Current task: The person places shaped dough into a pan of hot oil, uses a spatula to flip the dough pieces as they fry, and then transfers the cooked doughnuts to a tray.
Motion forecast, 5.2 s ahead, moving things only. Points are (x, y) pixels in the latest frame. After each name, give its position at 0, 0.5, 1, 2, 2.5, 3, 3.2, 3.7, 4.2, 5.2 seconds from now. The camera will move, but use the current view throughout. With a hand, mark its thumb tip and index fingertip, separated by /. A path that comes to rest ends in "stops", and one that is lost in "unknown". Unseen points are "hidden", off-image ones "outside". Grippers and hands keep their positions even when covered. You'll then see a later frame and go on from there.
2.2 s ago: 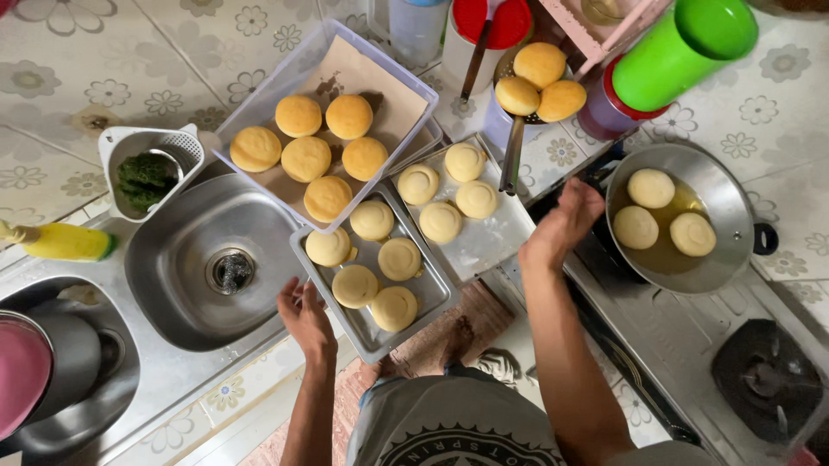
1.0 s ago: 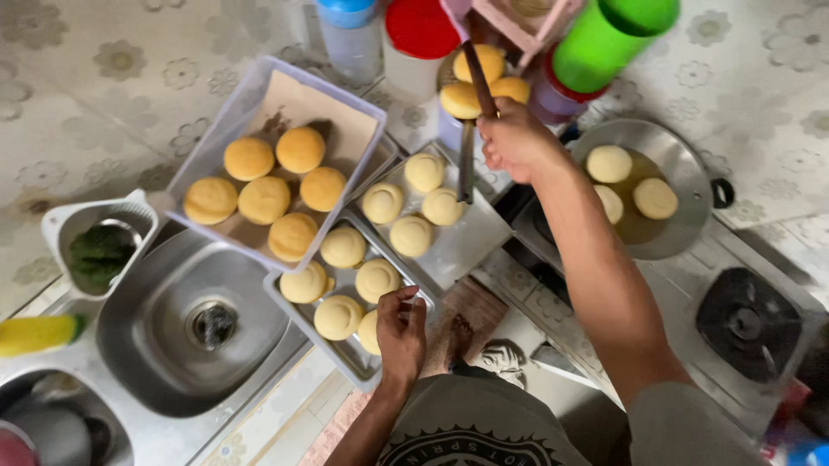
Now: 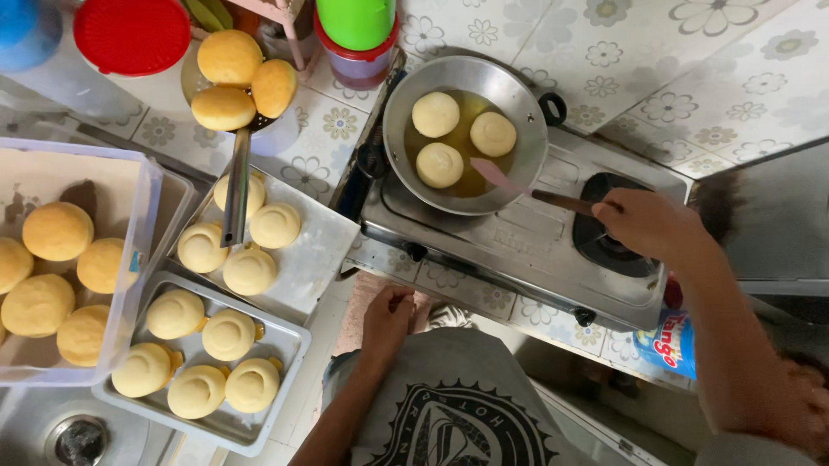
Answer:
pink spatula with dark handle: (536, 194) (523, 173) (523, 159) (507, 189) (489, 189) (496, 191) (513, 188) (474, 130) (469, 116) (519, 122)
round dough piece: (435, 114) (435, 114) (435, 114) (435, 114) (435, 114) (435, 114) (435, 114) (435, 114) (435, 114) (459, 115)
round dough piece: (492, 133) (492, 130) (488, 121) (478, 148) stops
left hand: (408, 298)/(416, 295) (408, 297)/(411, 291) (404, 296)/(410, 291) (396, 297)/(400, 292) stops
right hand: (600, 204)/(613, 230) (575, 177)/(581, 178) (582, 169)/(590, 187) (555, 191)/(563, 192) (540, 183)/(544, 184) (555, 187)/(563, 192) (576, 184)/(588, 189) (534, 149)/(544, 139) (524, 140)/(532, 128) (563, 124)/(575, 139)

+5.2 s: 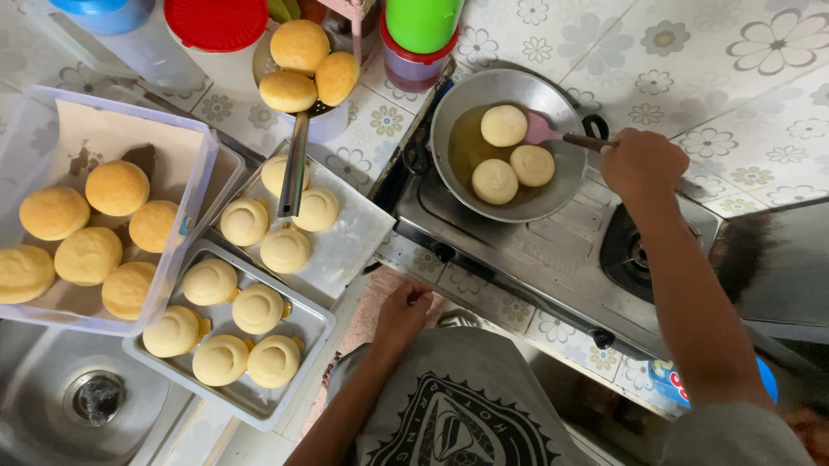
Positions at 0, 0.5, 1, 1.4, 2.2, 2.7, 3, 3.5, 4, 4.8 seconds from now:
pink spatula with dark handle: (566, 137) (528, 159) (532, 157) (531, 154) (564, 139) (574, 117) (556, 118) (540, 151) (541, 152) (553, 146)
round dough piece: (504, 126) (467, 131) (477, 124) (485, 117) (488, 124) (488, 124) (488, 124) (466, 138) (475, 122) (489, 114)
left hand: (428, 294)/(432, 293) (425, 293)/(430, 291) (425, 293)/(430, 291) (424, 292)/(429, 291) (440, 288)/(443, 284) (447, 289)/(450, 286) (445, 291)/(448, 288) (443, 292)/(446, 289) stops
right hand: (610, 144)/(620, 160) (582, 153)/(594, 164) (587, 151)/(596, 165) (585, 147)/(601, 171) (628, 157)/(634, 162) (620, 132)/(628, 139) (603, 126)/(611, 136) (591, 148)/(600, 149) (597, 145)/(605, 151) (613, 139)/(625, 149)

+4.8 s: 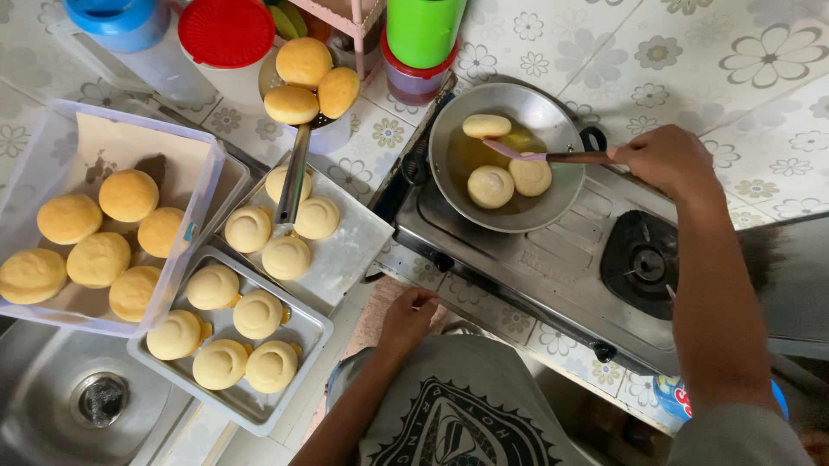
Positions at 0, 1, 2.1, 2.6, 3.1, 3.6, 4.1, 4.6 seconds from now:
pink spatula with dark handle: (548, 157) (570, 134) (543, 148) (538, 154) (520, 161) (549, 146) (568, 145) (545, 155)
round dough piece: (486, 126) (500, 130) (467, 148) (456, 172) (460, 170) (477, 151) (503, 134) (503, 134)
left hand: (432, 300)/(438, 297) (432, 296)/(436, 295) (402, 170)/(389, 167) (405, 166)/(400, 160) (406, 165)/(399, 160) (407, 165)/(400, 160) (407, 172)/(399, 165) (412, 181)/(405, 172)
right hand: (606, 150)/(619, 160) (622, 122)/(632, 132) (599, 155)/(601, 150) (603, 168)/(604, 159) (577, 181)/(584, 176) (598, 172)/(606, 169) (608, 177)/(621, 175) (587, 194)/(604, 194)

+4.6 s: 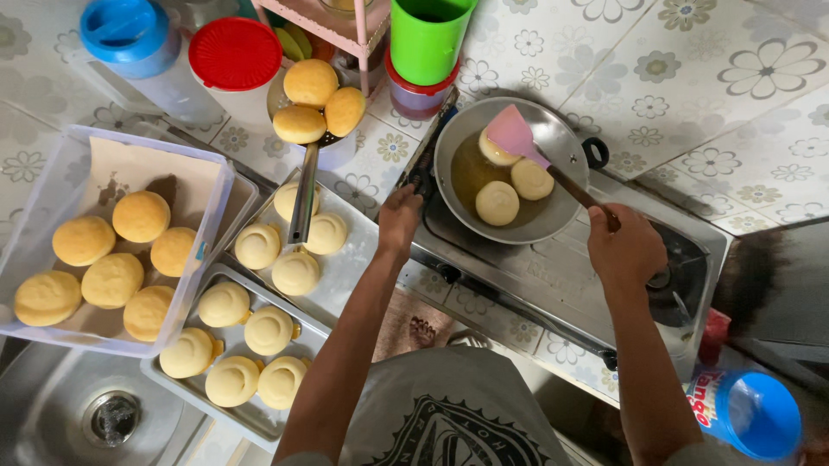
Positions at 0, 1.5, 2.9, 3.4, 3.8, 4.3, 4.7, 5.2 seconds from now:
pink spatula with dark handle: (551, 168) (579, 160) (594, 167) (709, 215) (802, 287) (758, 296) (687, 291) (646, 286)
green plastic mug: (427, 39) (429, 24) (428, 68) (566, 163) (655, 240) (621, 274) (606, 282) (606, 281)
left hand: (419, 196)/(412, 186) (411, 13)/(393, 13) (402, 43)/(406, 41) (554, 134)/(563, 137) (658, 216)/(665, 207) (622, 265)/(638, 249) (601, 274)/(601, 246) (600, 273)/(588, 254)
right hand: (593, 206)/(610, 205) (621, 209)/(621, 222) (635, 216)/(632, 229) (742, 294)/(741, 300) (824, 379)/(813, 385) (774, 376)/(770, 382) (696, 362)/(700, 366) (648, 348)/(658, 353)

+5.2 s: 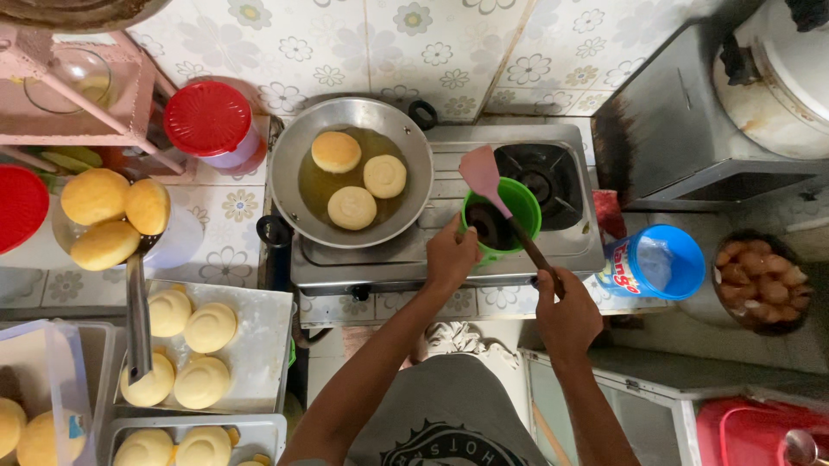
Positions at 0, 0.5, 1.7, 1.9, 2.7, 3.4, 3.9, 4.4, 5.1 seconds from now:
pink spatula with dark handle: (510, 219) (511, 218) (471, 213) stops
green plastic mug: (501, 219) (501, 219) (473, 234) stops
golden doughnut: outside outside outside outside outside outside outside outside (12, 428)
left hand: (471, 227)/(459, 212) (471, 241)/(460, 229) (172, 448)/(186, 426) outside outside outside outside outside outside
right hand: (539, 272)/(552, 269) (530, 277)/(564, 268) (228, 318)/(235, 343) (135, 433)/(151, 446) (41, 463)/(49, 460) outside outside (15, 429)/(49, 397) (4, 400)/(20, 391)

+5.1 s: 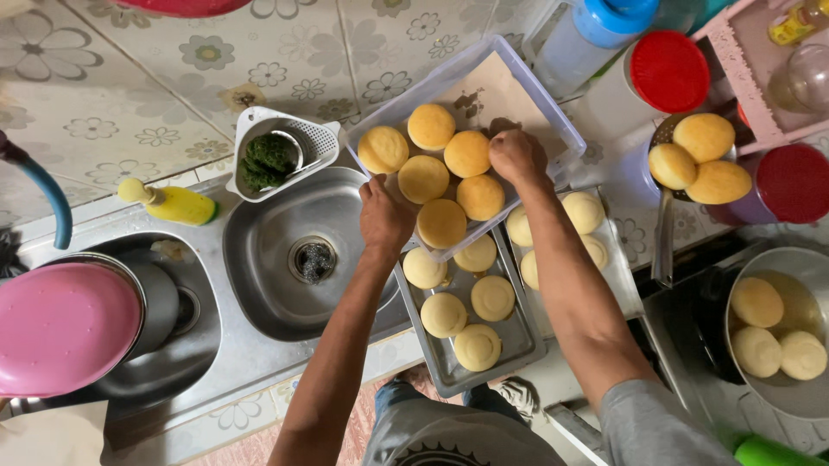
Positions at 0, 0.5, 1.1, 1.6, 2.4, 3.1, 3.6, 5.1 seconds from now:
metal skimmer: (667, 192) (667, 192) (671, 194) (690, 194) (660, 216) (601, 186) (550, 132) (660, 138)
golden doughnut: (703, 137) (703, 137) (700, 136) (714, 125) (677, 141) (584, 105) (498, 90) (473, 110)
golden doughnut: (672, 166) (672, 166) (672, 168) (688, 168) (656, 188) (584, 158) (519, 129) (524, 142)
golden doughnut: (719, 183) (719, 183) (719, 181) (748, 170) (711, 187) (633, 132) (546, 85) (521, 101)
red plastic lid: (670, 71) (670, 71) (670, 71) (670, 71) (703, 123) (686, 163) stops
left hand: (421, 202)/(385, 181) (424, 201)/(368, 174) (422, 199)/(372, 186) (422, 203)/(384, 197) (418, 200)/(386, 199) (421, 205)/(386, 200) (417, 204)/(377, 197) (534, 160)/(516, 139)
right hand: (497, 144)/(491, 144) (697, 261)/(703, 272) (667, 245)/(649, 243) (687, 256)/(679, 261) (674, 287)/(668, 298) (638, 250)/(632, 255) (599, 177)/(598, 174) (660, 242)/(668, 232)

